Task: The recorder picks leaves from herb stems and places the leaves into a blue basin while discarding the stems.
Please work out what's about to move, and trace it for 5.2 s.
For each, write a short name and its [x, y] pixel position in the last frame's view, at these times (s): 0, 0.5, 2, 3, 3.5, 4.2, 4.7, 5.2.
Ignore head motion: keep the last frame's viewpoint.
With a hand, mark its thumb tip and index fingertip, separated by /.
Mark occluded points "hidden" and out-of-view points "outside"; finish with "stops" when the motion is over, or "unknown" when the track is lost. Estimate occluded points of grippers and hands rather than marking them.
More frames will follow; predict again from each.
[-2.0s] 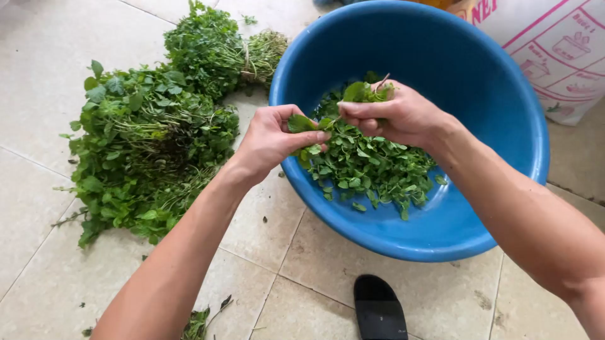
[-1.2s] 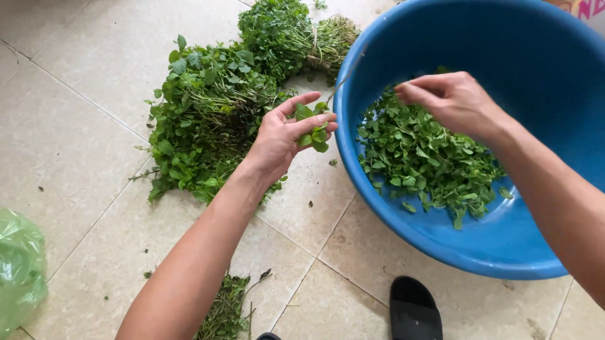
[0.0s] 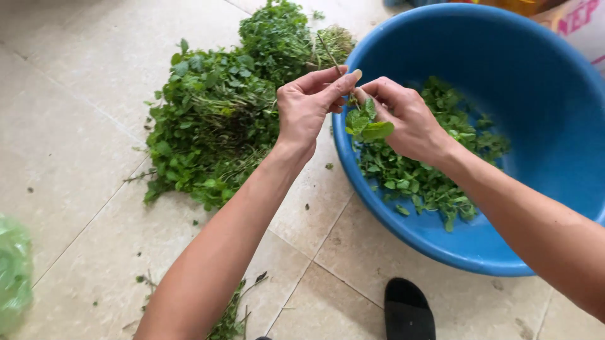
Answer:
herb sprig with dark stem: [354, 93] [402, 87] [356, 86] [364, 85] [363, 124] hidden hidden hidden
small thin herb sprig: hidden hidden hidden hidden hidden [268, 96] [246, 107] [244, 132]
left hand: [352, 78]/[347, 70] [401, 70]/[400, 69] [342, 69]/[337, 75] [369, 74]/[357, 86] [362, 125]/[354, 127] [189, 304]/[183, 290] [208, 181]/[214, 176] [235, 142]/[245, 142]
right hand: [362, 98]/[358, 99] [410, 92]/[403, 96] [388, 109]/[382, 103] [390, 100]/[378, 83] [399, 95]/[403, 93] [273, 93]/[263, 92] [248, 103]/[252, 103] [249, 120]/[257, 120]

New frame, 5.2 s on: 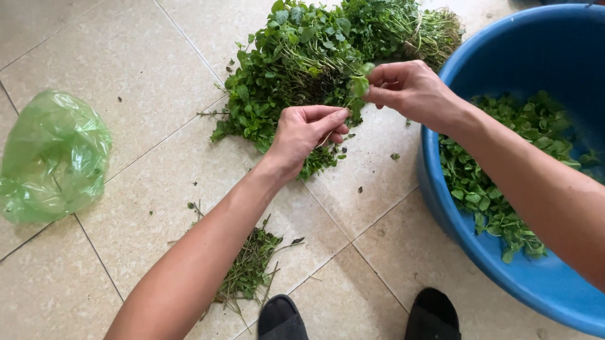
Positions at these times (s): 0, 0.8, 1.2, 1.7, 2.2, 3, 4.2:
small thin herb sprig: [351, 104] [336, 116] [335, 128] hidden hidden hidden hidden
left hand: [344, 111]/[349, 114] [330, 125]/[329, 122] [329, 130]/[329, 127] [231, 274]/[231, 265] [313, 126]/[320, 129] [329, 102]/[323, 105] [330, 93]/[327, 88]
right hand: [361, 92]/[364, 95] [370, 94]/[365, 102] [343, 129]/[342, 124] [384, 84]/[376, 101] [376, 101]/[363, 113] [353, 102]/[345, 102] [362, 87]/[356, 90]

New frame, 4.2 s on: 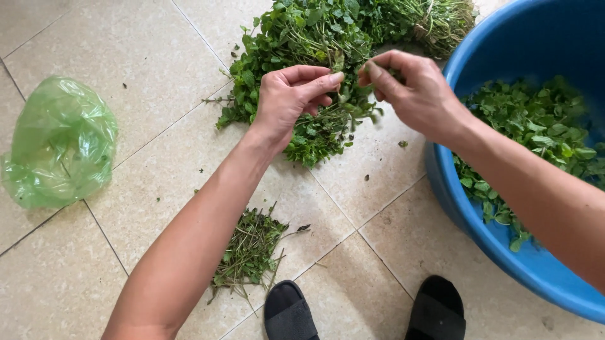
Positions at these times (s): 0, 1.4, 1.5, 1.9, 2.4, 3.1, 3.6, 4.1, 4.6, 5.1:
herb sprig with yellowish leaves: [348, 90] [358, 86] [362, 88] [363, 89] [353, 69] hidden hidden hidden hidden hidden
herb sprig with light green leaves: hidden hidden hidden hidden hidden hidden hidden [302, 81] [328, 98] [346, 98]
handful of herb leaves: hidden hidden hidden hidden hidden [405, 98] [406, 107] [398, 122] hidden hidden
left hand: [334, 77]/[331, 72] [335, 69]/[333, 68] [340, 67]/[337, 68] [342, 66]/[341, 65] [344, 64]/[340, 60] [243, 218]/[241, 219] [314, 109]/[312, 111] [291, 42]/[287, 41] [321, 67]/[324, 68] [343, 87]/[342, 80]
right hand: [367, 70]/[361, 74] [495, 68]/[495, 66] [431, 89]/[427, 77] [388, 113]/[380, 104] [377, 81]/[369, 67] [401, 67]/[396, 85] [399, 79]/[394, 94] [387, 94]/[376, 103] [340, 99]/[335, 93] [351, 97]/[351, 109]

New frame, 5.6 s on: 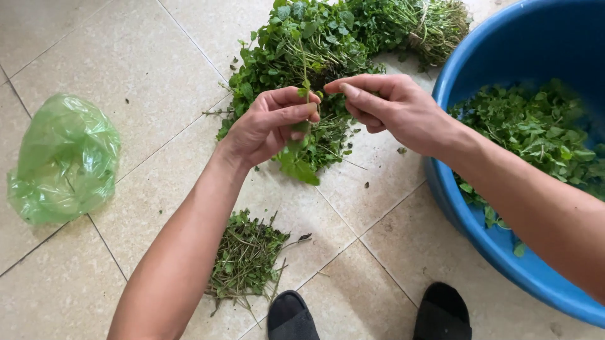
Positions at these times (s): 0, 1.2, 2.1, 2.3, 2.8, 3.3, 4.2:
herb sprig with light green leaves: [305, 118] [276, 114] [283, 158] [266, 188] [281, 194] [312, 128] [281, 144]
handful of herb leaves: hidden [376, 106] hidden hidden [348, 149] [350, 137] [361, 121]
left hand: [305, 109]/[312, 100] [297, 115]/[303, 117] [304, 174]/[302, 172] [289, 198]/[283, 200] [256, 169]/[271, 175] [316, 111]/[328, 122] [298, 148]/[312, 163]
right hand: [350, 89]/[331, 90] [340, 107]/[334, 102] [309, 166]/[309, 159] [317, 158]/[320, 159] [330, 144]/[322, 154] [327, 139]/[324, 138] [355, 109]/[349, 124]

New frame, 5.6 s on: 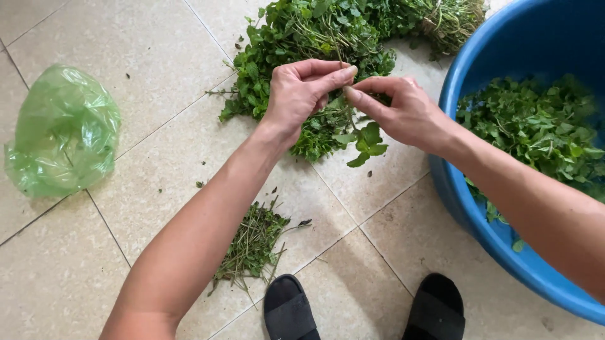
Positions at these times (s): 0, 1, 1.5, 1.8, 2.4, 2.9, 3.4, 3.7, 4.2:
long herb sprig with broad leaves: [352, 113] [356, 105] [321, 83] [328, 81] [319, 71] [323, 61] [346, 92] hidden hidden
handful of herb leaves: [380, 98] [383, 93] [406, 101] [382, 126] [382, 123] [392, 78] [381, 87] [412, 93] [406, 104]
left hand: [347, 73]/[348, 68] [344, 67]/[339, 70] [295, 48]/[292, 53] [303, 44]/[300, 47] [294, 38]/[289, 40] [308, 50]/[304, 54] [350, 96]/[346, 92] [248, 216]/[242, 205] [297, 116]/[301, 118]
right hand: [353, 93]/[351, 94] [352, 89]/[356, 95] [377, 95]/[362, 88] [353, 125]/[339, 115] [356, 111]/[348, 129] [387, 69]/[384, 90] [359, 75]/[357, 82] [405, 60]/[395, 79] [398, 68]/[394, 91]

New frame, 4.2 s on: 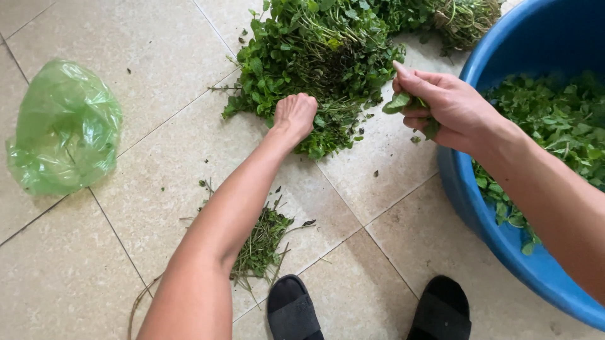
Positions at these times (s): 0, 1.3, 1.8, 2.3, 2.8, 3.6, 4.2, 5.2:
long leafy herb sprig: hidden [349, 136] [354, 126] [319, 100] [320, 84] [332, 98] hidden hidden
handful of herb leaves: [410, 107] [393, 112] [397, 119] [390, 126] [381, 118] [371, 103] [415, 107] [406, 105]
left hand: [297, 115]/[302, 116] [355, 122]/[359, 118] [347, 126]/[346, 122] [313, 80]/[309, 82] [310, 70]/[308, 71] [323, 102]/[320, 99] [249, 201]/[244, 195] [302, 37]/[300, 41]
right hand: [402, 68]/[398, 92] [364, 103]/[353, 101] [367, 120]/[372, 126] [362, 116]/[351, 114] [359, 111]/[356, 117] [347, 97]/[348, 99] [402, 72]/[396, 92] [375, 86]/[362, 89]

